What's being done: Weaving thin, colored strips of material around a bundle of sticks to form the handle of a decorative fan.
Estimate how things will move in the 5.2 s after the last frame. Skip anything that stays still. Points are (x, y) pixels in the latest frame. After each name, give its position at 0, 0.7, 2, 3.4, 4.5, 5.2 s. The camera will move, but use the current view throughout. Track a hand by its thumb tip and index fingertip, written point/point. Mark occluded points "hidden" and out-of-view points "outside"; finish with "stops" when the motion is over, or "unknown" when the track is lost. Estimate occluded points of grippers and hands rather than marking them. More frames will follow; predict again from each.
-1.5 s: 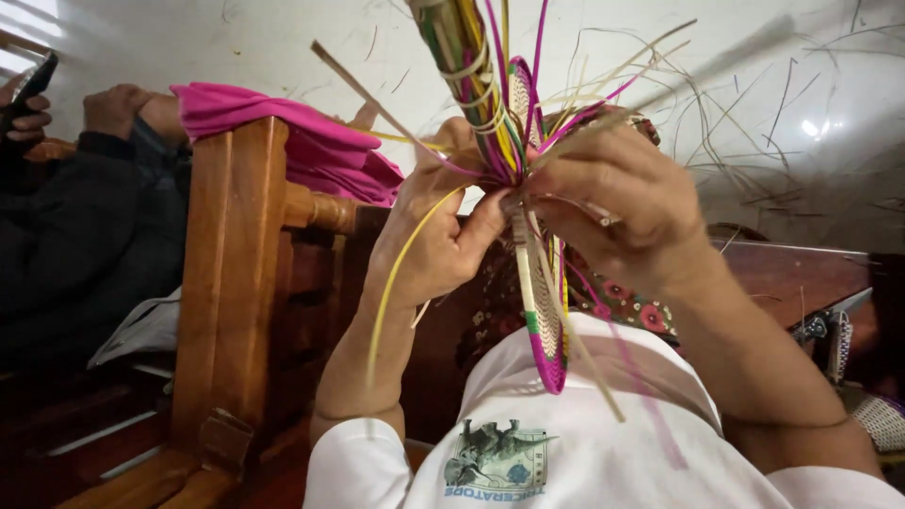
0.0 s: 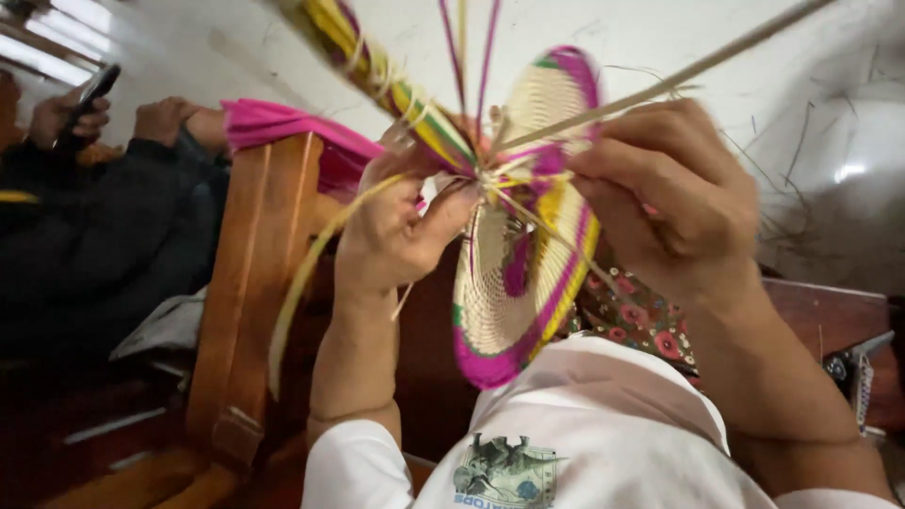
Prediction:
colorful woven fan with stick-bundle handle and loose strips: (512, 212) (549, 229) (564, 209) (565, 206) (573, 217) (556, 212)
left hand: (483, 189)/(494, 161) (530, 195)/(545, 165) (546, 157)/(566, 135) (544, 168)/(570, 144) (553, 185)/(557, 165) (535, 184)/(546, 154)
right hand: (575, 173)/(572, 158) (591, 171)/(582, 158) (577, 109)/(584, 112) (537, 251)/(537, 247) (549, 151)/(551, 148) (565, 224)/(555, 234)

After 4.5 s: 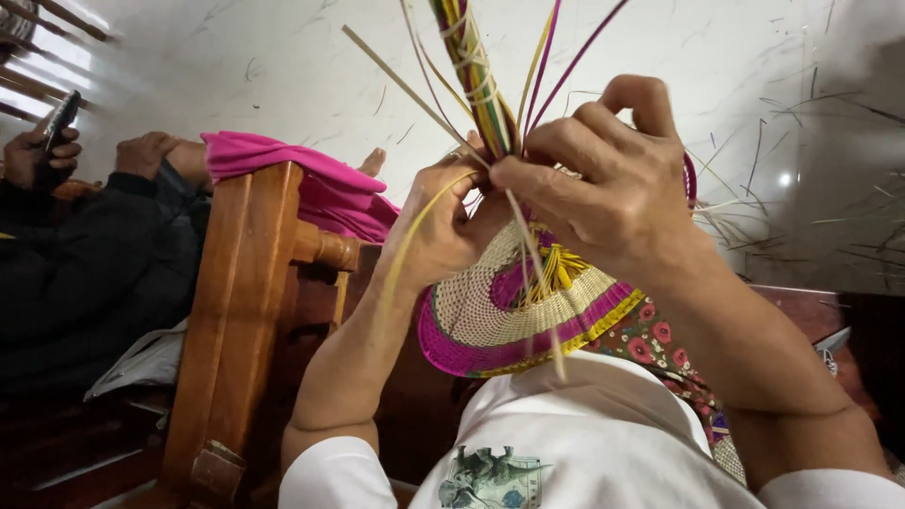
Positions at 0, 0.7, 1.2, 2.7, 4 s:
left hand: (512, 199)/(515, 180) (497, 199)/(505, 171) (511, 197)/(531, 174) (488, 198)/(462, 223) (500, 200)/(481, 204)
right hand: (499, 166)/(500, 164) (523, 233)/(514, 243) (544, 221)/(544, 207) (530, 200)/(508, 173) (504, 173)/(502, 150)

